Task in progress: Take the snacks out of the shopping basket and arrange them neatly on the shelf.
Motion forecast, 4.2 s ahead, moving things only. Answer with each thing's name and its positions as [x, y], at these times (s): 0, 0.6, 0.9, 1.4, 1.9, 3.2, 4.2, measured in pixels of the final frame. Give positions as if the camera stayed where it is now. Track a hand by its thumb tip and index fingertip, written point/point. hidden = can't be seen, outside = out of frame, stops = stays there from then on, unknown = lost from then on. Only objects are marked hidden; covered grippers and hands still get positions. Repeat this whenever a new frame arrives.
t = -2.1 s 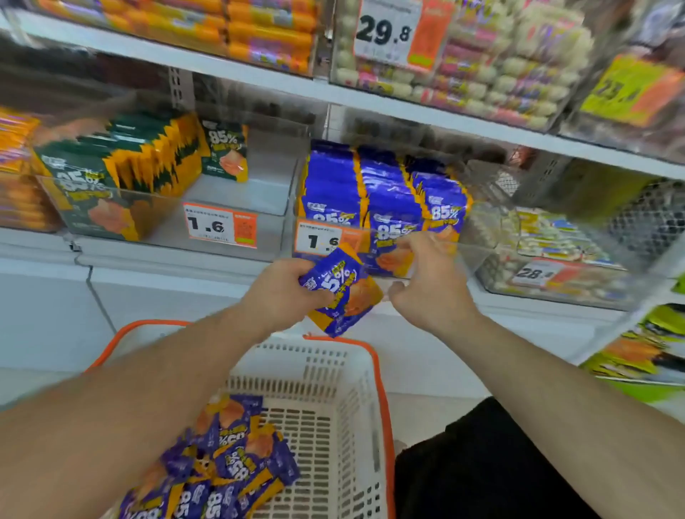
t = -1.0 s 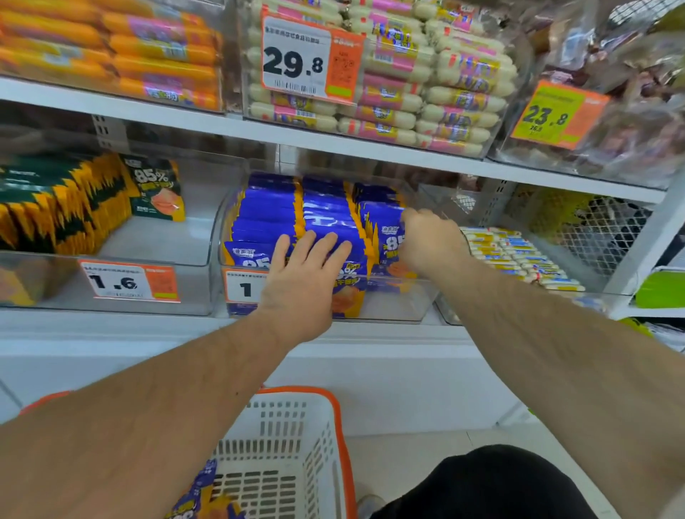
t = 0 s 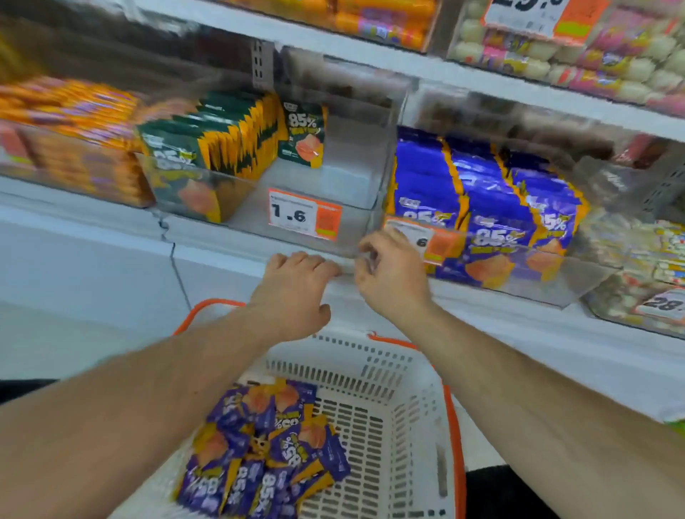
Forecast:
purple snack packet: hidden [222, 419] [218, 427] [263, 419] [416, 292] [546, 238] [542, 264]
left hand: [327, 304]/[339, 269] [223, 386]/[213, 376] [217, 390]/[212, 379] [257, 385]/[256, 350] [405, 303]/[405, 300] [513, 253]/[511, 202] [262, 354]/[270, 338]
right hand: [363, 259]/[361, 251] [231, 450]/[247, 435] [230, 457]/[239, 443] [272, 386]/[276, 389] [451, 255]/[468, 243] [560, 230]/[561, 212] [324, 353]/[312, 350]

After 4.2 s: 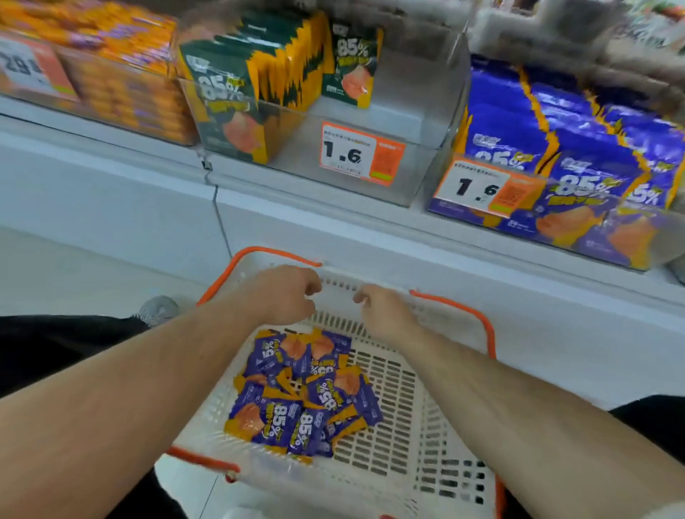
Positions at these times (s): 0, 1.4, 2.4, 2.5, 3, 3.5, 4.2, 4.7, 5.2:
purple snack packet: [334, 387] [379, 315] outside outside [652, 212] [642, 214] stops
purple snack packet: hidden [351, 405] [351, 405] [351, 405] [351, 405] [351, 405] [330, 414] [351, 418] [408, 310]
left hand: [311, 300]/[317, 285] [362, 333]/[344, 287] [630, 209]/[628, 164] [619, 207]/[616, 149] [566, 237]/[597, 169] [418, 262]/[425, 230] [295, 349]/[297, 341] [302, 349]/[307, 338] [397, 355]/[394, 330]
right hand: [369, 304]/[356, 300] [394, 310]/[385, 308] outside outside [673, 188]/[673, 161] [473, 206]/[469, 201] [345, 420]/[331, 385] [361, 412]/[357, 405] [417, 313]/[412, 301]

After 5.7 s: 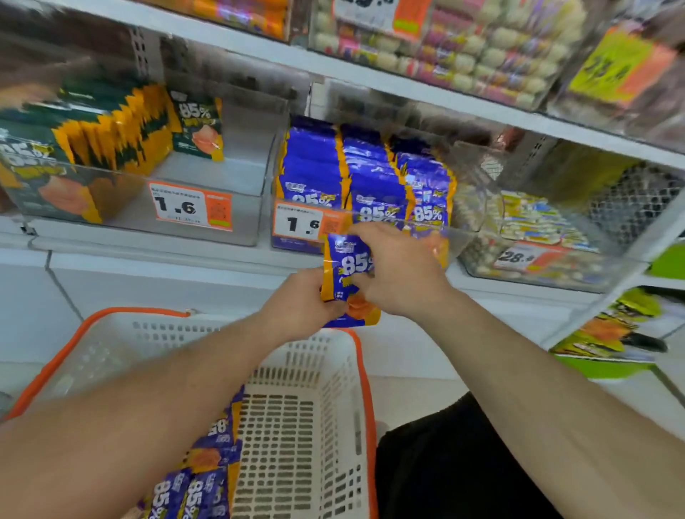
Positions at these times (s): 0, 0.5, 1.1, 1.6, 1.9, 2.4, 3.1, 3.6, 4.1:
purple snack packet: [348, 278] [470, 159] [423, 212] [430, 228] stops
purple snack packet: [205, 487] [205, 487] [205, 487] [205, 487] [205, 487] [202, 482] [299, 357] [385, 275] [461, 182]
left hand: [342, 307]/[347, 300] [405, 256]/[408, 200] [359, 277]/[369, 231] [195, 350]/[201, 327] [165, 392]/[171, 375] [172, 394]/[180, 376] [286, 359]/[289, 357] [373, 283]/[387, 270] [393, 275]/[389, 246]
right hand: [353, 275]/[348, 228] [489, 164]/[496, 131] [435, 198]/[427, 167] [221, 329]/[217, 325] [209, 447]/[217, 445] [218, 463]/[215, 458] [294, 307]/[283, 310] [394, 249]/[389, 233] [481, 174]/[484, 146]

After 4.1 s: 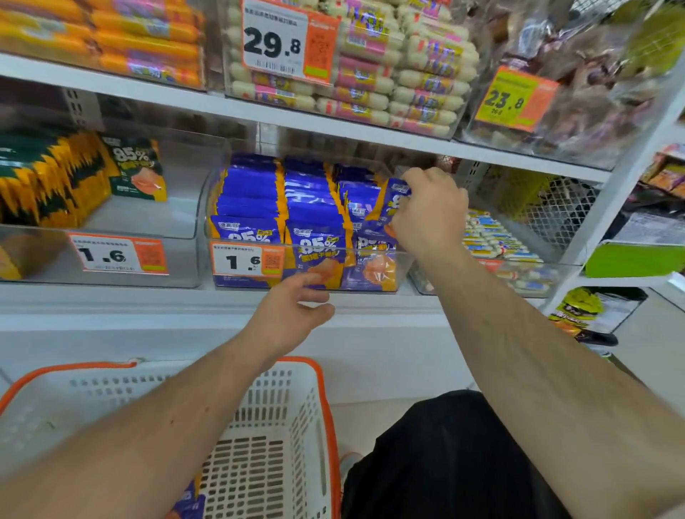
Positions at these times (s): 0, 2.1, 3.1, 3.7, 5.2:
purple snack packet: [387, 210] hidden [374, 255] [374, 255] hidden
purple snack packet: hidden [160, 469] [294, 342] [395, 200] [366, 232]
left hand: [333, 306]/[328, 276] [114, 449]/[117, 433] [273, 353]/[270, 351] [334, 258]/[324, 220] [311, 307]/[318, 274]
right hand: [407, 201]/[407, 175] [177, 485]/[186, 484] [292, 319]/[301, 295] [414, 190]/[416, 175] [361, 245]/[361, 201]

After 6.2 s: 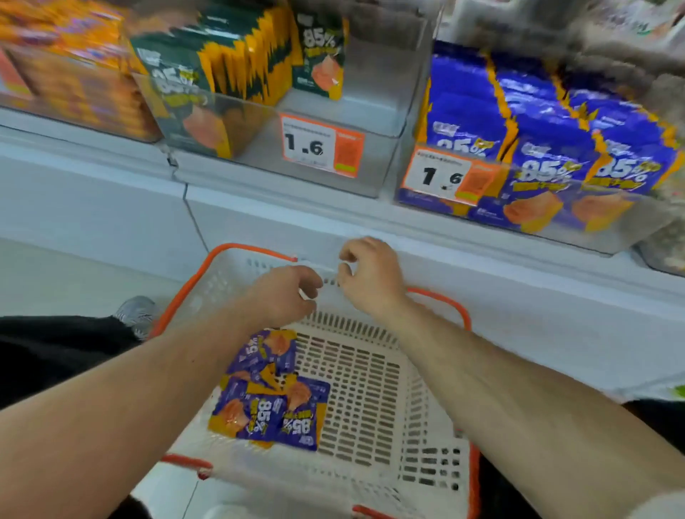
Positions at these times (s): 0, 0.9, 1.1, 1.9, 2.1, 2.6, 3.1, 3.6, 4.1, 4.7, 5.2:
purple snack packet: [247, 413] [263, 384] [317, 361] outside outside [680, 188] outside hidden hidden hidden hidden
purple snack packet: [267, 349] [259, 344] [282, 355] [518, 261] [523, 254] [522, 262] [552, 260] [670, 208] [683, 169] outside outside
left hand: [315, 301]/[321, 283] [259, 337]/[265, 324] [297, 343]/[301, 312] [487, 253]/[483, 248] [499, 239]/[488, 227] [497, 249]/[481, 237] [518, 247]/[501, 234] [601, 213]/[581, 196] [517, 235]/[497, 209] [425, 249]/[414, 232] [276, 291]/[275, 281]
right hand: [344, 267]/[344, 266] [295, 376]/[295, 382] [341, 341]/[332, 351] [683, 122]/[656, 120] outside [631, 161]/[622, 154] [644, 156]/[650, 136] [615, 190]/[647, 189] [682, 130]/outside [582, 148]/[578, 134] [321, 330]/[317, 335]

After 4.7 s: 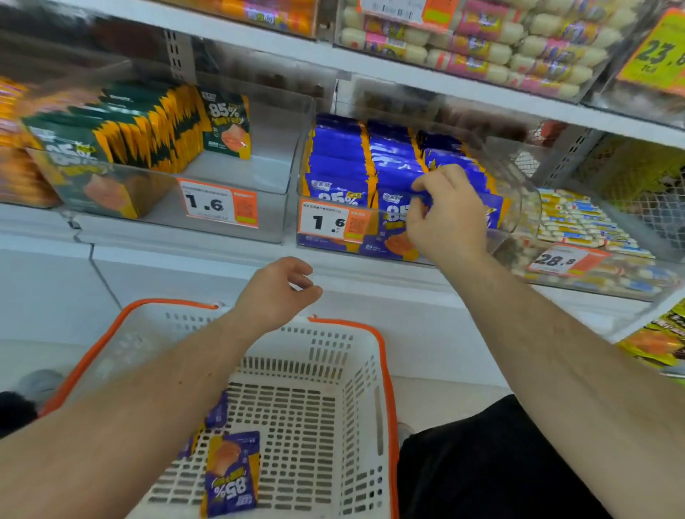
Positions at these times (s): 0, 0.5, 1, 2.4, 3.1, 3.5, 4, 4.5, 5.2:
purple snack packet: [215, 411] [215, 411] [186, 422] [385, 242] [459, 225] [451, 220] [451, 237] hidden hidden
purple snack packet: hidden [163, 434] [163, 434] [163, 434] [163, 434] [163, 434] [163, 434] [166, 424] [195, 405]
left hand: [320, 285]/[312, 271] [189, 341]/[189, 332] [152, 359]/[150, 351] [384, 259]/[381, 253] [395, 265]/[393, 247] [374, 274]/[372, 257] [221, 338]/[222, 327] [160, 371]/[161, 361] [190, 381]/[184, 387]
right hand: [419, 196]/[416, 187] [245, 375]/[240, 381] [185, 450]/[185, 386] [388, 246]/[393, 220] [470, 204]/[482, 185] [463, 202]/[474, 172] [252, 369]/[242, 358] [197, 433]/[197, 412] [209, 396]/[208, 394]

